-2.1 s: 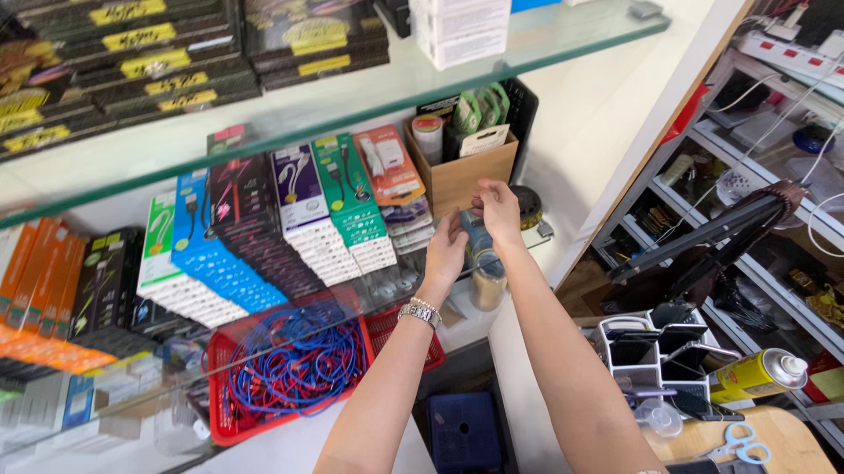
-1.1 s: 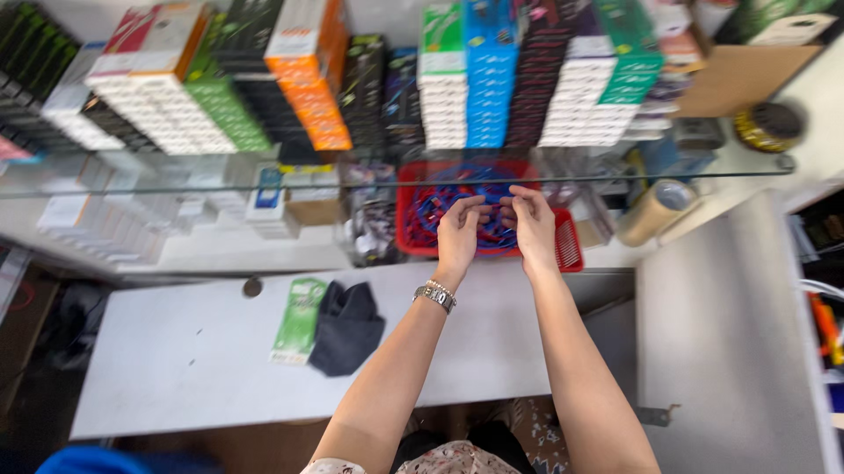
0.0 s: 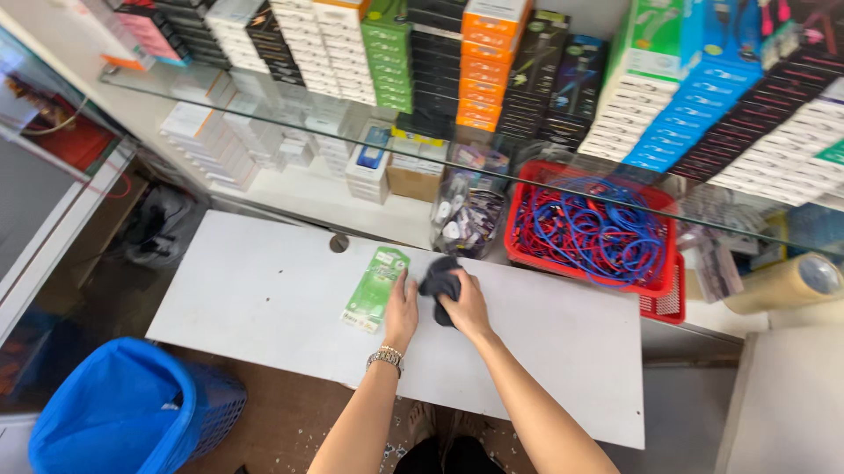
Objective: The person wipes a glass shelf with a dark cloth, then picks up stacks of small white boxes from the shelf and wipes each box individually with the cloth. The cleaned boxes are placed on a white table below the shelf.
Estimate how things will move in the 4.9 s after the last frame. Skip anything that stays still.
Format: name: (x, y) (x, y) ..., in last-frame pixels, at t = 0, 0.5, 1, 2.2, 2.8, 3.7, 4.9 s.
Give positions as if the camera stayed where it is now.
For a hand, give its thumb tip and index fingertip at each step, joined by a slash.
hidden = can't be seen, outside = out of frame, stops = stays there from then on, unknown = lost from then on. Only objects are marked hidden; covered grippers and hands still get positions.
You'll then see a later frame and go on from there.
dark grey cloth: (442, 283) (485, 291) (504, 309) stops
wide stack of white and orange charger boxes: (208, 145) (208, 145) (208, 145) (208, 145) (208, 145) (247, 163) (224, 171)
left hand: (409, 281)/(402, 270) (452, 274)/(464, 271) (413, 266)/(425, 262) (266, 240)/(280, 235) (193, 198)/(209, 199) (227, 194)/(241, 195) (201, 191)/(231, 197)
right hand: (439, 296)/(449, 274) (484, 321)/(486, 291) (432, 272)/(430, 262) (269, 241)/(274, 237) (256, 187)/(264, 193) (270, 169)/(276, 185) (243, 170)/(255, 175)

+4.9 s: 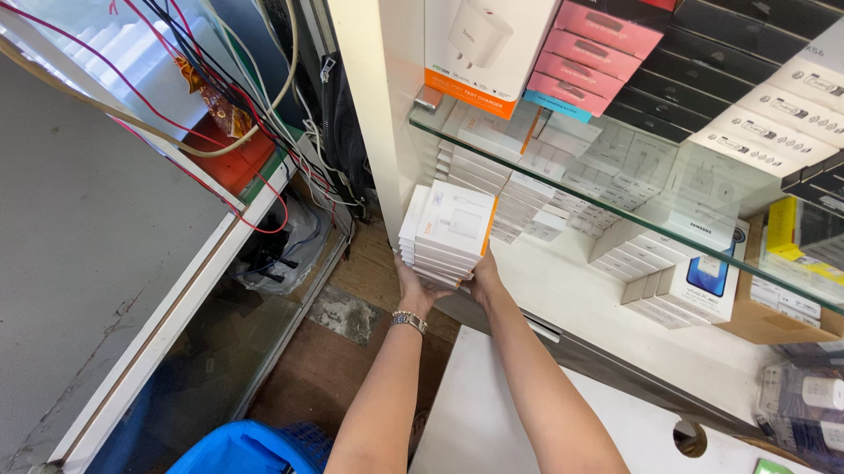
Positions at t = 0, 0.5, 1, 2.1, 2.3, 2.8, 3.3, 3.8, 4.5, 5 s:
wide stack of white and orange charger boxes: (448, 233) (449, 236) (466, 267) outside outside outside outside outside outside outside
left hand: (395, 248)/(418, 251) (394, 255)/(413, 256) (390, 287)/(420, 282) (630, 465)/(607, 454) (637, 464)/(615, 460) outside outside outside outside/(666, 471) (501, 430)/(508, 401)
right hand: (471, 233)/(469, 231) (469, 244)/(458, 245) (490, 275)/(476, 273) outside outside outside outside outside outside (587, 421)/(563, 394)

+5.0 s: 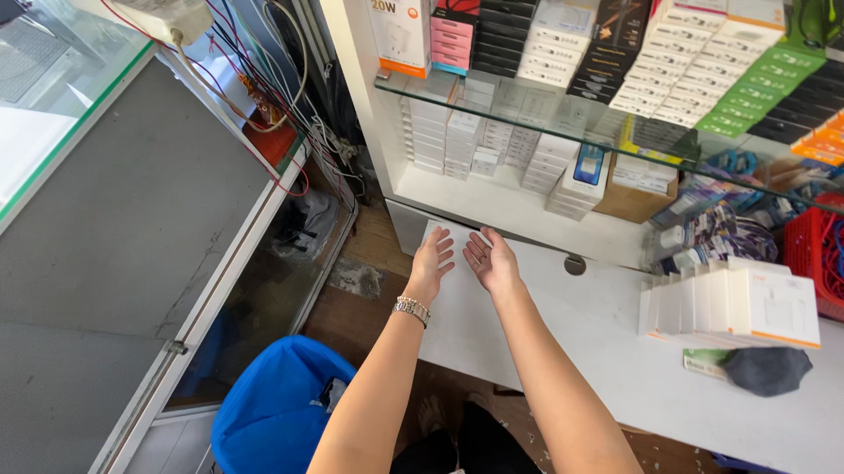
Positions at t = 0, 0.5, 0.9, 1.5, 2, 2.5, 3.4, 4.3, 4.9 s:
tall stack of small white boxes: (462, 142) (462, 142) (462, 142) (462, 142) (468, 146) (487, 170) (631, 297) stops
left hand: (436, 228)/(447, 231) (437, 184)/(434, 190) (444, 165)/(445, 168) (448, 169)/(453, 172) (449, 145)/(458, 157) (474, 165)/(477, 188) (629, 300)/(610, 312) (516, 229)/(501, 224) (446, 179)/(443, 184)
right hand: (491, 231)/(482, 229) (495, 180)/(485, 191) (486, 144)/(483, 165) (482, 139)/(476, 155) (481, 143)/(481, 156) (502, 174)/(495, 177) (658, 316)/(642, 312) (539, 234)/(539, 226) (479, 180)/(481, 191)

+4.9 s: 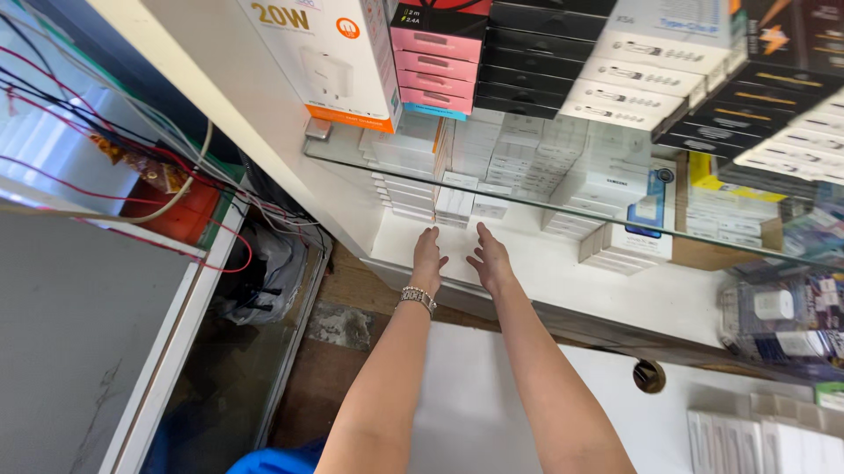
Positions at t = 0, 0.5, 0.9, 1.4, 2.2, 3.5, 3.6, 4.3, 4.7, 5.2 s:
short stack of small white boxes: (455, 199) (455, 199) (456, 200) (479, 228) (793, 451) (809, 451) stops
stack of white and orange charger boxes: (407, 169) (407, 169) (407, 169) (407, 169) (407, 169) (407, 169) (407, 169) (407, 169) (407, 169) (407, 191)
left hand: (434, 229)/(430, 227) (439, 215)/(426, 229) (441, 217)/(431, 229) (468, 230)/(447, 220) outside/(727, 421) (720, 449)/(673, 401) (639, 412)/(607, 375) (388, 241)/(388, 239) (387, 203)/(391, 209) (392, 217)/(394, 222)
right hand: (481, 226)/(482, 232) (456, 210)/(473, 222) (453, 213)/(472, 219) (483, 243)/(478, 242) outside/(796, 470) outside outside/(742, 461) (475, 230)/(466, 233) (458, 186)/(445, 200) (449, 206)/(433, 217)

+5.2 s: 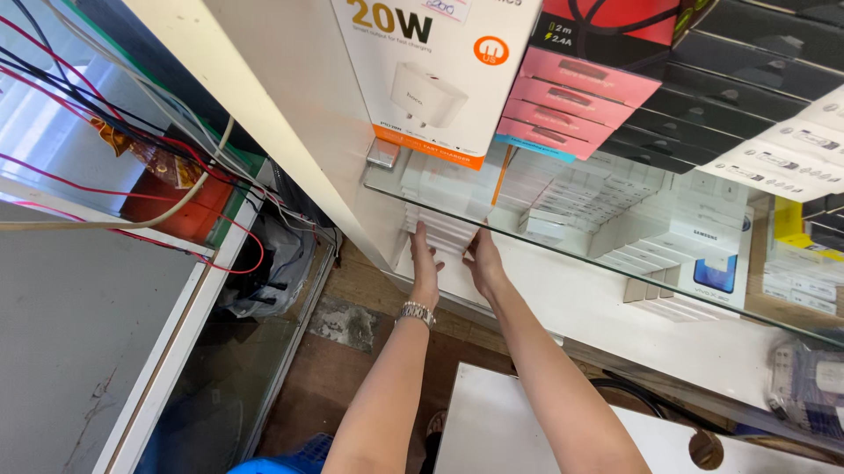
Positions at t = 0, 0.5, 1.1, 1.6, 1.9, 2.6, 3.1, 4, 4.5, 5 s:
stack of white and orange charger boxes: (448, 208) (442, 224) (459, 237) (444, 279) (448, 329) outside outside outside stops
left hand: (421, 228)/(418, 228) (401, 250)/(412, 250) (409, 245)/(430, 238) (396, 276)/(418, 262) (389, 314)/(419, 291) outside/(635, 467) outside outside outside outside
right hand: (484, 219)/(461, 226) (491, 208)/(478, 204) (485, 243)/(470, 243) (479, 278)/(464, 273) (484, 305)/(466, 294) outside outside outside outside outside

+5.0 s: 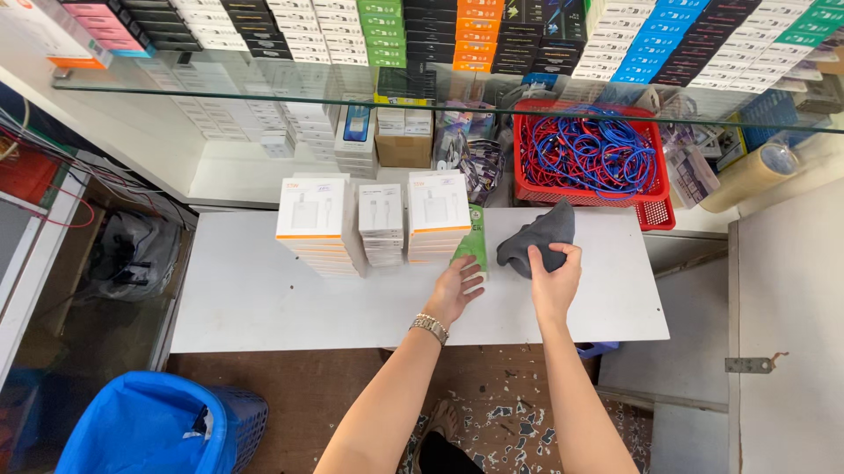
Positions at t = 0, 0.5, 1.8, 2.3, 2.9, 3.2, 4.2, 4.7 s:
dark grey cloth: (538, 241) (362, 318) (324, 183) (286, 176) (306, 159) (244, 184) (259, 175) (328, 179)
pair of small white boxes: (277, 144) (277, 144) (277, 144) (277, 144) (243, 151) (195, 159) (173, 187) (218, 171)
left hand: (466, 255)/(475, 256) (347, 302)/(363, 296) (212, 182)/(227, 186) (270, 154)/(259, 131) (247, 165)/(234, 154) (201, 169)/(186, 158) (181, 197)/(162, 189) (222, 184)/(209, 172)
right hand: (533, 252)/(553, 251) (357, 320)/(368, 317) (316, 186)/(341, 169) (285, 179)/(298, 163) (286, 171)/(302, 151) (245, 182)/(245, 162) (262, 178)/(263, 166) (313, 191)/(318, 178)

